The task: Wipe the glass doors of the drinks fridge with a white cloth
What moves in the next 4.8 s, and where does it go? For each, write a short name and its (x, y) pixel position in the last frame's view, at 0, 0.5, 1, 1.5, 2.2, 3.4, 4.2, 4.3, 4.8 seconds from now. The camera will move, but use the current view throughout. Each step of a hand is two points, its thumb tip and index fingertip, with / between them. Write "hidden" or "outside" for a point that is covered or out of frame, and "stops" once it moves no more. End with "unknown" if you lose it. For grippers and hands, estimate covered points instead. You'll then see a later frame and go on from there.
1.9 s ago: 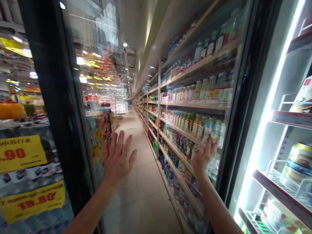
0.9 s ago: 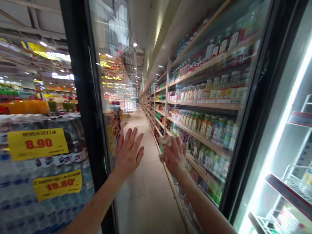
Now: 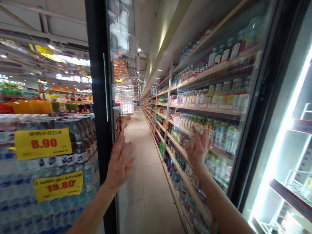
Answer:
white patterned cloth: (198, 133) (225, 118) (203, 99) (190, 94) (184, 68) (198, 101) (194, 121) (200, 124) (221, 126)
left hand: (133, 157)/(131, 143) (160, 131)/(157, 113) (159, 130)/(158, 113) (158, 129)/(157, 113) (152, 124)/(149, 108) (144, 109)/(136, 90) unknown
right hand: (183, 145)/(185, 136) (217, 124)/(221, 114) (207, 108)/(207, 97) (198, 99)/(196, 88) (181, 82)/(182, 68) (197, 111)/(200, 99) (200, 130)/(200, 119) (200, 131)/(200, 121) (204, 136)/(208, 126)

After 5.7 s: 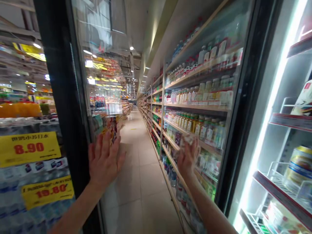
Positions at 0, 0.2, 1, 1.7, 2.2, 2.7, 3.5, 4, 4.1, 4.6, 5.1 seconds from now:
white patterned cloth: (189, 141) (178, 142) (194, 147) (182, 151) (138, 117) (96, 159) (128, 75) (195, 72) (170, 89) (195, 97) (221, 118)
left hand: (123, 154)/(118, 138) (124, 153)/(119, 138) (123, 153)/(118, 139) (124, 153)/(118, 138) (105, 162)/(97, 147) (88, 171)/(77, 155) (108, 129)/(93, 108) (128, 119)/(115, 99) (127, 122)/(112, 102) (136, 125)/(132, 106) (141, 127)/(134, 106)
right hand: (183, 152)/(184, 142) (174, 152)/(173, 143) (182, 157)/(183, 147) (182, 158)/(182, 149) (135, 138)/(130, 128) (107, 151)/(97, 145) (133, 90)/(125, 76) (185, 85)/(189, 79) (178, 99)/(180, 94) (192, 107)/(197, 97) (211, 120)/(216, 111)

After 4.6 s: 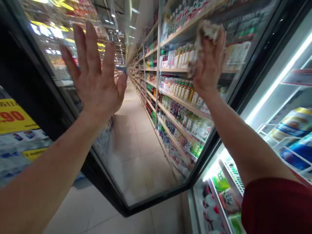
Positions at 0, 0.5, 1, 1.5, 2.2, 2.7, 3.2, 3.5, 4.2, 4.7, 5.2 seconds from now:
white patterned cloth: (207, 38) (230, 75) (195, 89) (189, 104) (177, 112) (205, 103) (213, 89) (211, 82) (193, 51) (124, 24) (63, 84)
left hand: (122, 79)/(108, 39) (129, 81)/(112, 40) (127, 80)/(113, 42) (135, 106)/(125, 81) (134, 106)/(126, 81) (133, 106)/(125, 81) (132, 106)/(123, 80) (132, 106)/(124, 81) (130, 104)/(123, 81) (64, 96)/outside unknown
right hand: (200, 55)/(209, 39) (219, 78)/(226, 66) (194, 100)/(195, 89) (195, 107)/(196, 96) (185, 117)/(185, 108) (194, 111)/(198, 100) (195, 104)/(200, 92) (197, 96)/(204, 83) (178, 73)/(178, 57) (141, 50)/(135, 20) (85, 93)/(57, 76)

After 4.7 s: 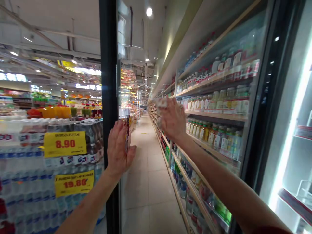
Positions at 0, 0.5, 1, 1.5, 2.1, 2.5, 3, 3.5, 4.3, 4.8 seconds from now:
white patterned cloth: (163, 107) (128, 135) (159, 134) (210, 105) (192, 121) (203, 134) (213, 136) (156, 153) (162, 180) (210, 154)
right hand: (170, 117)/(169, 106) (136, 140)/(127, 132) (164, 141)/(159, 135) (198, 121)/(198, 111) (204, 124)/(201, 115) (207, 141)/(205, 133) (199, 149)/(200, 140) (164, 151)/(161, 146) (168, 179)/(165, 177) (206, 167)/(207, 160)

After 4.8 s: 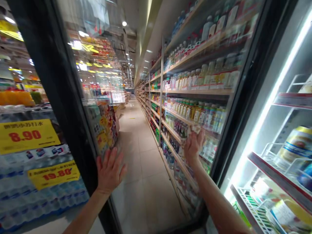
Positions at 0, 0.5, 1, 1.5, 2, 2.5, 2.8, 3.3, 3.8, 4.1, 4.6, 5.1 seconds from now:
white patterned cloth: (195, 131) (195, 140) (197, 132) (161, 135) (188, 120) (203, 109) (199, 103) (216, 84) (158, 88) (155, 112) (139, 136) (134, 139)
left hand: (125, 164)/(123, 155) (126, 162)/(123, 153) (125, 164)/(123, 155) (124, 165)/(121, 155) (124, 166)/(122, 156) (124, 140)/(114, 125) (124, 141)/(115, 126) unknown
right hand: (191, 144)/(191, 137) (184, 148)/(185, 139) (178, 142)/(182, 131) (168, 139)/(168, 130) (180, 130)/(180, 122) (190, 120)/(195, 109) (188, 114)/(189, 104) (198, 98)/(203, 85) (161, 102)/(162, 84) (164, 119)/(169, 95) (157, 121)/(158, 103) (152, 128)/(148, 114)

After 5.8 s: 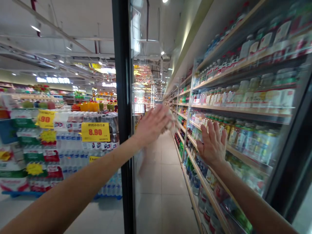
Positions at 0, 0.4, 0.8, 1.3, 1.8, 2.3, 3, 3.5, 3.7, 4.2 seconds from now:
white patterned cloth: (168, 122) (168, 106) (166, 99) (190, 139) (183, 157) (167, 127) (168, 145) (173, 159) (168, 164) (178, 193)
left hand: (165, 136)/(173, 127) (167, 126)/(174, 114) (169, 118)/(174, 105) (182, 132)/(191, 123) (175, 156)/(187, 150) (165, 144)/(171, 134) (163, 155)/(170, 147) (170, 166)/(174, 159) (167, 171)/(170, 164) (171, 189)/(174, 183)
right hand: (197, 140)/(202, 125) (198, 141)/(204, 126) (199, 140)/(204, 126) (199, 141)/(206, 127) (203, 140)/(211, 125) (203, 140)/(210, 126) (199, 143)/(206, 130) (187, 159)/(195, 149) (185, 167)/(191, 157) (183, 187)/(187, 179)

